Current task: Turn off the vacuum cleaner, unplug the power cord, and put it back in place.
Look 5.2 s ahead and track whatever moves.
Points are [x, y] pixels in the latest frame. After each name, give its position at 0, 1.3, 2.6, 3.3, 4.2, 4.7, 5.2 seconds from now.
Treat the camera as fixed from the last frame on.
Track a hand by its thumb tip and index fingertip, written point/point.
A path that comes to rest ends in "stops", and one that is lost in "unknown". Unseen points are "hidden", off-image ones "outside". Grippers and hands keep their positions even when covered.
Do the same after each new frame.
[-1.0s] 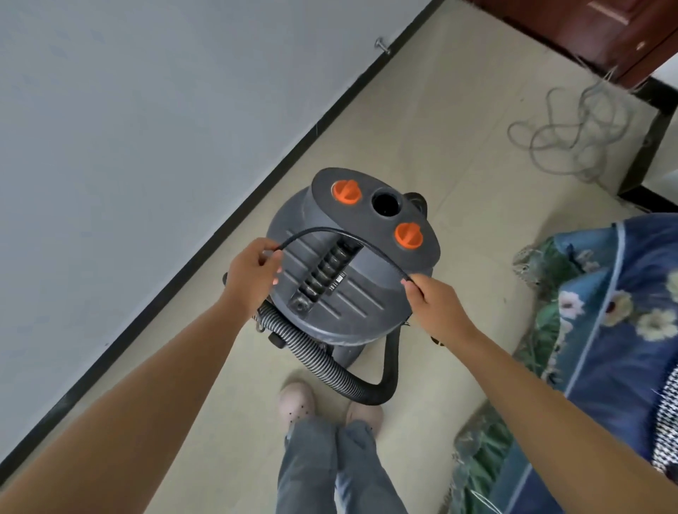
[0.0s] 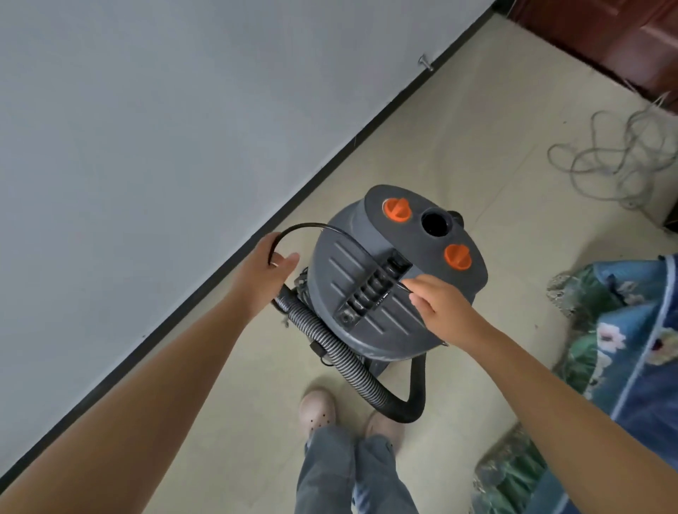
gray canister vacuum cleaner: [390, 278] [390, 278] [385, 277] [401, 251] [483, 159] [501, 146] [548, 158]
black power cord: [331, 228] [388, 286] [394, 315] [412, 288] [551, 169] [550, 145] [637, 142]
left hand: [293, 250]/[288, 237] [347, 247]/[360, 252] [382, 261]/[378, 231] [441, 222]/[439, 197] [527, 113]/[523, 91] [523, 88]/[536, 64] [590, 105]/[575, 87]
right hand: [410, 292]/[402, 282] [421, 293]/[419, 283] [413, 327]/[439, 316] [443, 278]/[454, 283] [529, 164]/[543, 165] [501, 148]/[521, 148] [582, 184]/[622, 156]

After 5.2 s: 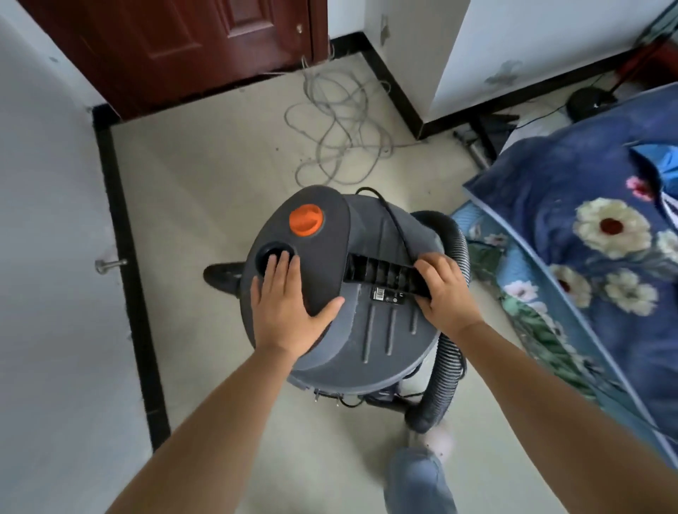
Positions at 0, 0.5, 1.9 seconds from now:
gray canister vacuum cleaner: [347, 288] [400, 183] [476, 50]
black power cord: [400, 231] [410, 124] [477, 2]
left hand: [341, 295]/[292, 255] [399, 173]/[350, 174] [449, 45]/[411, 48]
right hand: [415, 309]/[413, 265] [452, 150]/[437, 127] [512, 23]/[498, 16]

